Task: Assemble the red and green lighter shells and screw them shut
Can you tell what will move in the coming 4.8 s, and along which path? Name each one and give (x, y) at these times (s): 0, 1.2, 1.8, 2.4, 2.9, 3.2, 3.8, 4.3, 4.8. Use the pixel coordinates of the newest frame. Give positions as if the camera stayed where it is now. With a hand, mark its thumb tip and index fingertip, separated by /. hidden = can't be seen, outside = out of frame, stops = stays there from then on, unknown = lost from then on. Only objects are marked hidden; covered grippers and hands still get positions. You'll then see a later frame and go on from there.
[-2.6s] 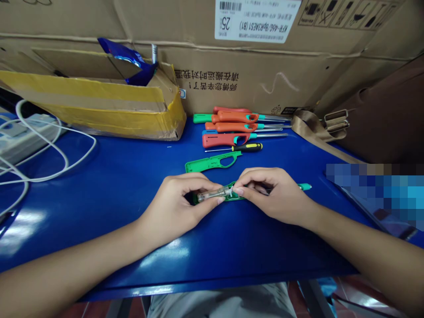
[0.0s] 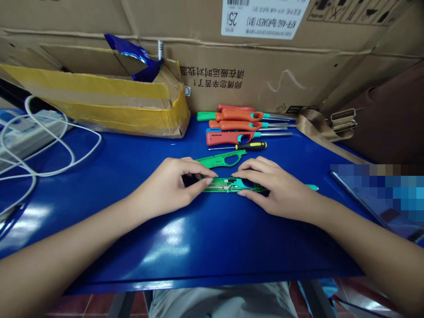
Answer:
left hand: (215, 182)/(221, 179) (216, 190)/(221, 184) (217, 190)/(225, 183) (215, 188)/(219, 185) (212, 191)/(228, 182) (212, 190)/(231, 185) (214, 189)/(232, 177) (204, 170)/(201, 168) (201, 160)/(199, 158)
right hand: (241, 192)/(231, 180) (245, 188)/(236, 177) (244, 191)/(232, 176) (251, 199)/(233, 176) (252, 188)/(246, 189) (250, 190)/(238, 187) (259, 179)/(251, 179) (260, 165)/(245, 162) (253, 169)/(244, 161)

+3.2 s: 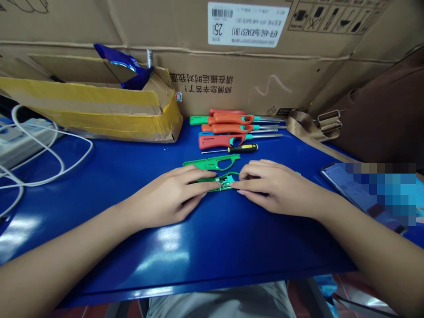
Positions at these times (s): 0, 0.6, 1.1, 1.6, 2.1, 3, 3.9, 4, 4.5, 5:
green lighter shell cover: (211, 163) (211, 163) (212, 164) (216, 164) (224, 166) (220, 183) stops
left hand: (204, 194)/(223, 188) (206, 193)/(223, 180) (196, 174)/(194, 172) (193, 164)/(191, 163) (204, 175)/(203, 164) (204, 195)/(208, 182) (205, 195)/(205, 185) (203, 194)/(205, 185) (211, 195)/(212, 187) (210, 191)/(211, 187)
right hand: (241, 192)/(231, 190) (250, 181)/(243, 182) (250, 167)/(236, 165) (245, 171)/(236, 163) (247, 163)/(246, 163) (235, 189)/(227, 176) (235, 190)/(224, 175) (235, 191)/(224, 177) (233, 191)/(225, 183) (232, 189)/(228, 184)

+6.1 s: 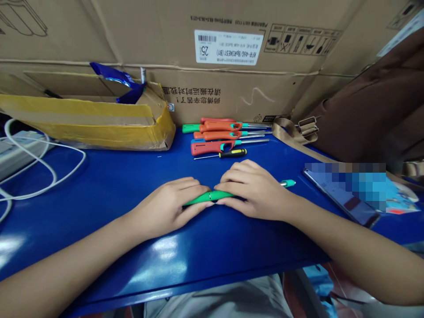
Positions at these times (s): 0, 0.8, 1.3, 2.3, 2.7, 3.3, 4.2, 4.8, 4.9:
green lighter body with metal nozzle: (215, 197) (217, 196) (218, 195) (219, 184) (217, 181) (218, 184) (222, 185) (221, 188) (219, 189)
green lighter shell cover: (211, 194) (212, 194) (214, 193) (214, 183) (212, 179) hidden hidden hidden hidden
black and yellow screwdriver: (227, 154) (227, 154) (227, 154) (227, 154) (227, 154) (227, 154) (226, 155) (211, 161) (205, 164)
left hand: (210, 204)/(212, 201) (208, 207)/(217, 192) (208, 204)/(214, 193) (198, 193)/(205, 185) (195, 189)/(202, 179) (201, 194)/(209, 177) (201, 195)/(207, 182) (206, 200)/(209, 185) (206, 201)/(209, 185)
right hand: (220, 201)/(217, 190) (223, 201)/(214, 189) (222, 199)/(216, 191) (234, 187)/(233, 183) (239, 181)/(244, 183) (240, 179)/(245, 180) (241, 160)/(237, 153) (219, 167)/(216, 162) (210, 167)/(208, 165)

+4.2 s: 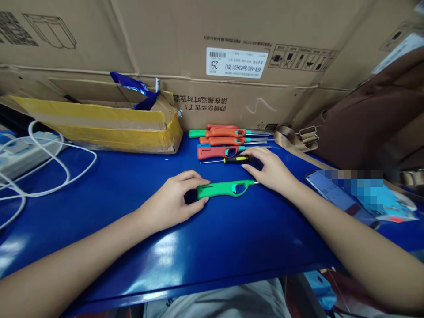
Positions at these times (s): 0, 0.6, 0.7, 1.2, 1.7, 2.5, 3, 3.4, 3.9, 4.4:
black and yellow screwdriver: (231, 160) (216, 165) (210, 167) (196, 163) (246, 148) (244, 160) (239, 163) stops
left hand: (208, 198)/(213, 186) (212, 202)/(215, 188) (212, 203)/(215, 188) (212, 204)/(216, 189) (214, 205)/(218, 189) (212, 190)/(213, 184) (211, 190)/(211, 188) (211, 188)/(211, 187) (202, 173)/(203, 170) (195, 172)/(200, 167)
right hand: (245, 165)/(242, 158) (225, 171)/(222, 167) (217, 171)/(214, 169) (202, 167)/(201, 163) (258, 136)/(259, 148) (254, 147)/(255, 158) (251, 150)/(251, 161) (251, 151)/(252, 161) (255, 153)/(252, 154) (251, 156)/(252, 158)

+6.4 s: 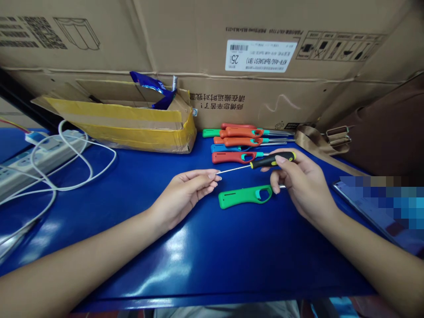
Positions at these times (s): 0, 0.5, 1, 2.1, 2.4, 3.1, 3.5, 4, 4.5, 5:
black and yellow screwdriver: (260, 163) (265, 165) (298, 141) (260, 176) (260, 175) (257, 177) (257, 178) (258, 179) (256, 179) (253, 177)
left hand: (215, 176)/(218, 172) (225, 180)/(225, 183) (224, 182)/(224, 175) (229, 210)/(234, 193) stops
right hand: (274, 156)/(274, 157) (277, 156)/(277, 156) (324, 115)/(317, 126) (268, 161)/(268, 159) (268, 160)/(269, 158) (262, 168)/(262, 164) (261, 170)/(262, 165) (264, 168)/(264, 164) (262, 171)/(261, 165) (248, 181)/(259, 142)

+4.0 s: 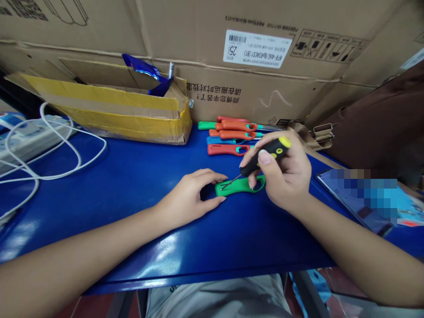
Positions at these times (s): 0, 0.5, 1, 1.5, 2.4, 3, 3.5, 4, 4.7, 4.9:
right hand: (259, 153)/(259, 150) (258, 156)/(256, 151) (245, 166)/(256, 128) (241, 169)/(246, 128) (250, 167)/(244, 128) (250, 173)/(249, 125) (247, 168)/(246, 128) (248, 174)/(241, 146) (249, 170)/(245, 138) (256, 166)/(251, 123)

